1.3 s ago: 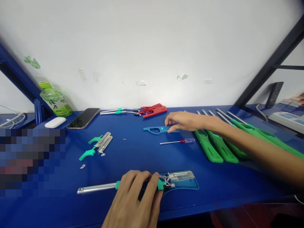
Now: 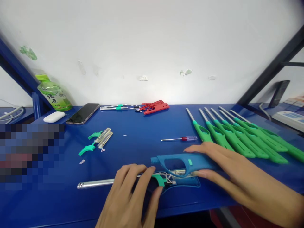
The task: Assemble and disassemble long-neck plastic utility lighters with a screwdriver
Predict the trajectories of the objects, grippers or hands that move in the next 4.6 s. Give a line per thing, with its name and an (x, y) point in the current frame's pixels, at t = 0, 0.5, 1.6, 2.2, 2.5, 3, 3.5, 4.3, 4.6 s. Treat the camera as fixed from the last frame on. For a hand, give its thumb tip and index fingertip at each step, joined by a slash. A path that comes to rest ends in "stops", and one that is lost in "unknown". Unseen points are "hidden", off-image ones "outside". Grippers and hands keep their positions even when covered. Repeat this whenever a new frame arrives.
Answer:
blue lighter casing cover: (185, 163) (172, 172) (168, 179) (167, 179) (167, 179) (166, 180) (176, 190) (176, 185) (172, 186)
blue long-neck lighter: (162, 181) (160, 181) (161, 182) (160, 182) (159, 183) (158, 182) (165, 190) (162, 184) (162, 185)
left hand: (152, 185)/(156, 170) (128, 175)/(144, 162) (130, 177)/(146, 171) (125, 181)/(146, 169) (125, 186)/(145, 168) (120, 188)/(127, 177) (128, 184)/(144, 180) unknown
right hand: (197, 172)/(184, 149) (183, 181)/(173, 161) (185, 187)/(172, 170) (185, 184)/(171, 171) (185, 184)/(170, 170) (185, 186)/(169, 172) (185, 198)/(171, 176) (186, 196)/(179, 173) (194, 188)/(180, 180)

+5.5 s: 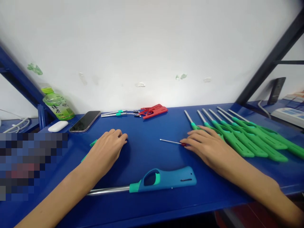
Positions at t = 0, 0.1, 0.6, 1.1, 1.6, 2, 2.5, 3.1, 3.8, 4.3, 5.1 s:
blue long-neck lighter: (159, 181) (159, 181) (159, 181) (159, 181) (159, 181) (159, 181) (159, 181) (152, 180) (139, 181) stops
small screwdriver with purple and red handle: (182, 144) (183, 146) (231, 156) (222, 166) (222, 166) (226, 167) (242, 167) (215, 162) (184, 150) (185, 154) (180, 157)
tiny screw: (142, 153) (144, 155) (162, 167) (170, 176) (170, 177) (175, 179) (200, 174) hidden hidden hidden hidden
left hand: (122, 140)/(125, 142) (123, 139)/(125, 145) (154, 163)/(162, 158) (164, 174)/(171, 176) (164, 175)/(175, 178) (167, 175)/(179, 179) (190, 171)/(205, 161) (182, 180)/(186, 166) (161, 177)/(168, 165) (163, 178)/(169, 165) (180, 170)/(174, 164)
right hand: (187, 145)/(180, 143) (190, 144)/(181, 145) (235, 149)/(244, 136) (226, 162)/(241, 152) (226, 163)/(240, 149) (230, 162)/(245, 155) (243, 167)/(251, 162) (221, 161)/(206, 154) (186, 142)/(177, 136) (193, 140)/(173, 143) (165, 142)/(209, 154)

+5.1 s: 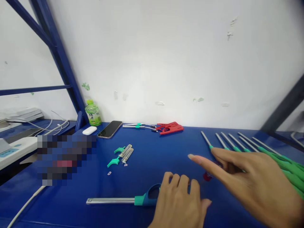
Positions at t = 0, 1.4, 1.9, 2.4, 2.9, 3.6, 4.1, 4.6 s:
blue long-neck lighter: (153, 196) (152, 196) (151, 196) (151, 198) (151, 198) (151, 204) stops
small screwdriver with purple and red handle: (207, 176) (208, 174) (206, 176) (205, 177) (210, 182) (209, 179) (210, 179) (208, 175)
left hand: (200, 195)/(194, 186) (185, 189)/(194, 194) (185, 192)/(194, 194) (186, 194)/(195, 194) (185, 191)/(196, 189) (186, 192)/(195, 187) (183, 193)/(193, 189) (183, 193)/(193, 185)
right hand: (192, 160)/(235, 179) (223, 165)/(208, 151) (196, 160)/(234, 178) (205, 166)/(203, 170) (201, 168)/(243, 186) (205, 173)/(215, 177) (212, 175)/(205, 171) (201, 167)/(217, 174)

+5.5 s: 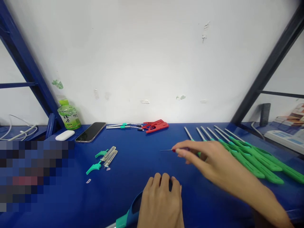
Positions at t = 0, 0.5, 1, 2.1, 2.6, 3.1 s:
blue long-neck lighter: (135, 208) (168, 190) (202, 172) (189, 160) stops
small screwdriver with purple and red handle: (175, 150) (169, 160) stops
red lighter casing half: (157, 127) (157, 127) (157, 127) (155, 127) (159, 128) (146, 192)
red lighter casing cover: hidden hidden hidden hidden (158, 129) (141, 195)
right hand: (179, 151)/(173, 152) (187, 176)/(175, 179) (211, 164)/(209, 172) (162, 129)/(159, 124) (167, 131)/(165, 125) (157, 193)/(161, 181)

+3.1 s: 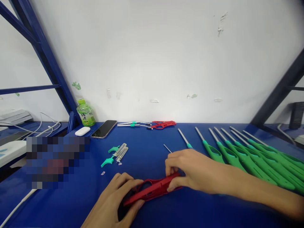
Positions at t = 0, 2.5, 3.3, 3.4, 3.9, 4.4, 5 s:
red lighter casing half: (157, 189) (172, 203) (174, 205) (174, 205) (174, 205) (173, 203) (173, 203)
red lighter casing cover: (152, 191) (151, 156) stops
metal nozzle tube with green collar and wires: (133, 125) hidden (127, 202) (126, 201) (126, 203) (126, 205) (109, 207)
right hand: (167, 192)/(171, 181) (182, 207)/(176, 190) (183, 207)/(177, 193) (184, 207)/(177, 193) (183, 206)/(177, 192) (184, 213)/(178, 202) (186, 209)/(180, 204)

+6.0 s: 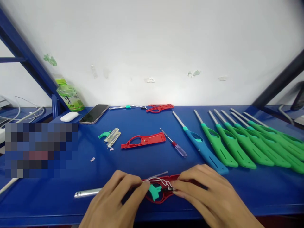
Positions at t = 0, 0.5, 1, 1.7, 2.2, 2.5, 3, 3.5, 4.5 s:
metal nozzle tube with green collar and wires: (97, 192) (97, 192) (97, 192) (97, 192) (97, 192) (97, 192) (97, 192) (97, 192) (120, 187)
green plastic trigger: (154, 191) (160, 189) (161, 189) (162, 187) stops
left hand: (125, 192)/(148, 183) (136, 189)/(153, 180) (138, 187)/(154, 180) (140, 184)/(154, 180) (135, 186)/(155, 177) (134, 183)/(155, 177) (147, 191)/(157, 178) (150, 196)/(156, 179) (127, 187)/(137, 182)
right hand: (180, 190)/(173, 189) (181, 188)/(171, 188) (186, 187)/(172, 190) (185, 186)/(173, 187) (186, 185)/(173, 188) (185, 186)/(173, 187) (185, 187)/(172, 187) (183, 189)/(171, 186) (183, 191)/(174, 181)

